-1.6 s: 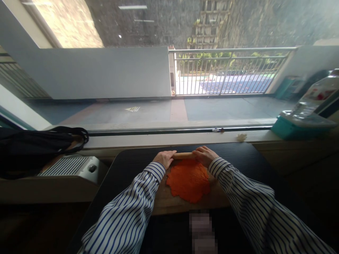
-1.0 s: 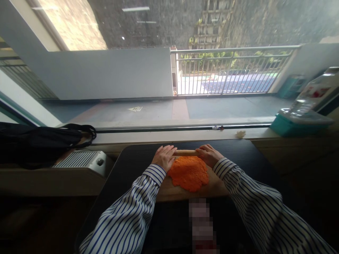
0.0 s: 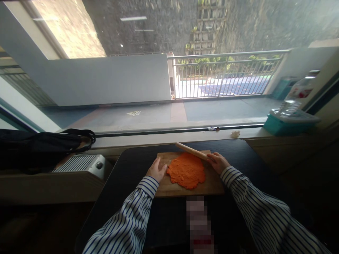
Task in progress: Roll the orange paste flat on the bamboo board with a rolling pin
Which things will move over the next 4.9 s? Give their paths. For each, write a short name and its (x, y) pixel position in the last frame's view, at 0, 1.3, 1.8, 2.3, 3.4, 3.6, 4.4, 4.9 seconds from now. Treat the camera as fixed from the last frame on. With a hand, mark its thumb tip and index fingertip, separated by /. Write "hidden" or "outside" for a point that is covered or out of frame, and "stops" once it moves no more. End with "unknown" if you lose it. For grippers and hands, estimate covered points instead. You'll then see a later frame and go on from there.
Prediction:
wooden rolling pin: (193, 152) (177, 163) (178, 165) (183, 152) (188, 153) (187, 152) (178, 168) (178, 167)
left hand: (165, 165)/(161, 158) (160, 171)/(160, 159) (161, 168)/(164, 158) (172, 180)/(165, 170) (178, 181)/(170, 169) (176, 181)/(166, 169) (164, 170)/(165, 162) (166, 161)/(163, 165)
right hand: (208, 159)/(205, 156) (193, 169)/(190, 166) (193, 170)/(189, 166) (196, 160)/(194, 155) (201, 162)/(198, 157) (201, 161)/(199, 156) (194, 171)/(188, 167) (188, 157)/(188, 157)

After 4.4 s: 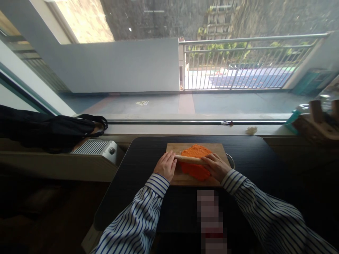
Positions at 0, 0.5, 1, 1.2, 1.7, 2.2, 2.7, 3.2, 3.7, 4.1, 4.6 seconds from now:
wooden rolling pin: (189, 159) (188, 159) (187, 162) (185, 165) (183, 164) (182, 159) (185, 167) (183, 161) (182, 157) (185, 159) (184, 156)
left hand: (175, 161)/(175, 153) (176, 152)/(173, 155) (178, 156)/(172, 160) (174, 160)/(169, 164) (175, 156)/(172, 151) (172, 147)/(170, 145) (179, 163)/(174, 153) (177, 153)/(174, 145) (174, 145)/(173, 140) (181, 154)/(178, 147) (179, 146)/(176, 141)
right hand: (205, 164)/(199, 160) (200, 149)/(198, 150) (195, 151)/(198, 155) (193, 152)/(195, 155) (190, 153)/(189, 151) (186, 143)/(186, 143) (190, 159)/(191, 151) (188, 150)/(188, 144) (188, 143)/(187, 139) (190, 148)/(189, 143) (188, 142)/(188, 138)

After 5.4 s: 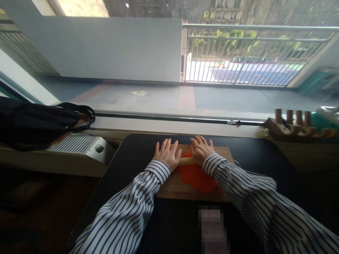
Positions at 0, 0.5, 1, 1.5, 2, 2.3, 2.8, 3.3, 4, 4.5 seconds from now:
wooden rolling pin: (185, 162) (185, 159) (187, 162) (185, 158) (188, 169) (187, 162) (186, 159) (188, 168) (188, 166) (188, 181)
left hand: (180, 151)/(177, 141) (181, 149)/(177, 140) (181, 153)/(179, 143) (179, 146)/(178, 137) (181, 162)/(181, 149) (180, 152)/(181, 141) (181, 147)/(180, 136) (185, 164)/(180, 152) (187, 161)/(181, 150) (191, 187)/(184, 169)
right hand: (191, 146)/(191, 139) (191, 143)/(191, 137) (192, 147)/(191, 140) (191, 142)/(190, 136) (193, 157)/(193, 148) (192, 147)/(191, 139) (192, 143)/(191, 136) (194, 161)/(194, 150) (194, 159)/(194, 150) unknown

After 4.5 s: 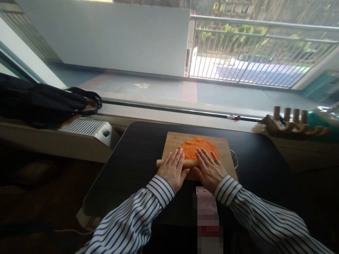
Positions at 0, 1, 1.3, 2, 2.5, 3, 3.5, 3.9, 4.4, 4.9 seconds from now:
wooden rolling pin: (186, 164) (189, 155) (191, 156) (191, 155) (192, 161) (192, 155) (194, 164) (193, 156) (193, 163) (193, 157)
left hand: (188, 169)/(183, 154) (179, 158)/(178, 152) (182, 157)/(179, 152) (179, 148)/(177, 137) (183, 160)/(178, 148) (182, 148)/(178, 140) (183, 163)/(179, 151) (185, 150)/(179, 140) (185, 163)/(180, 150) (186, 151)/(180, 142)

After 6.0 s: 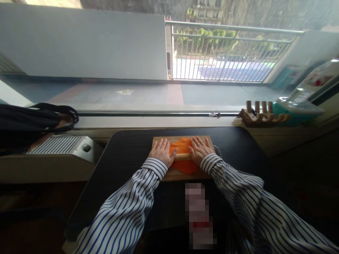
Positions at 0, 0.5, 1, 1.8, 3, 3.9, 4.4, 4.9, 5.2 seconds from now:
wooden rolling pin: (182, 157) (182, 164) (182, 156) (182, 160) (178, 146) (178, 145) (178, 145) (178, 145) (177, 149)
left hand: (177, 149)/(169, 142) (177, 163)/(170, 151) (176, 149)/(169, 141) (179, 156)/(169, 145) (169, 148)/(169, 142) (169, 137)/(167, 132) (170, 136)/(167, 131) (170, 137)/(168, 132) (170, 143)/(166, 137)
right hand: (190, 147)/(191, 140) (192, 162)/(193, 151) (190, 147)/(191, 139) (190, 156)/(192, 146) (188, 149)/(186, 145) (185, 138)/(185, 134) (186, 138)/(186, 133) (185, 139)/(186, 134) (185, 146)/(186, 137)

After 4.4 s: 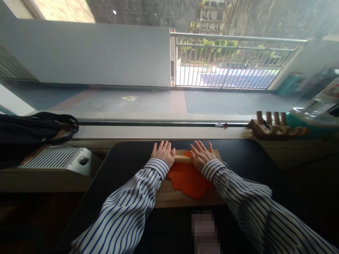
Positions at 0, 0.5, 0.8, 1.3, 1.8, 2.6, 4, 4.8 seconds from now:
left hand: (174, 149)/(171, 143) (174, 150)/(171, 144) (174, 158)/(169, 149) (175, 143)/(171, 137) (174, 159)/(169, 150) (176, 152)/(170, 146) (173, 161)/(167, 151) (174, 148)/(169, 144)
right hand: (192, 152)/(191, 145) (191, 154)/(192, 146) (191, 162)/(192, 151) unknown

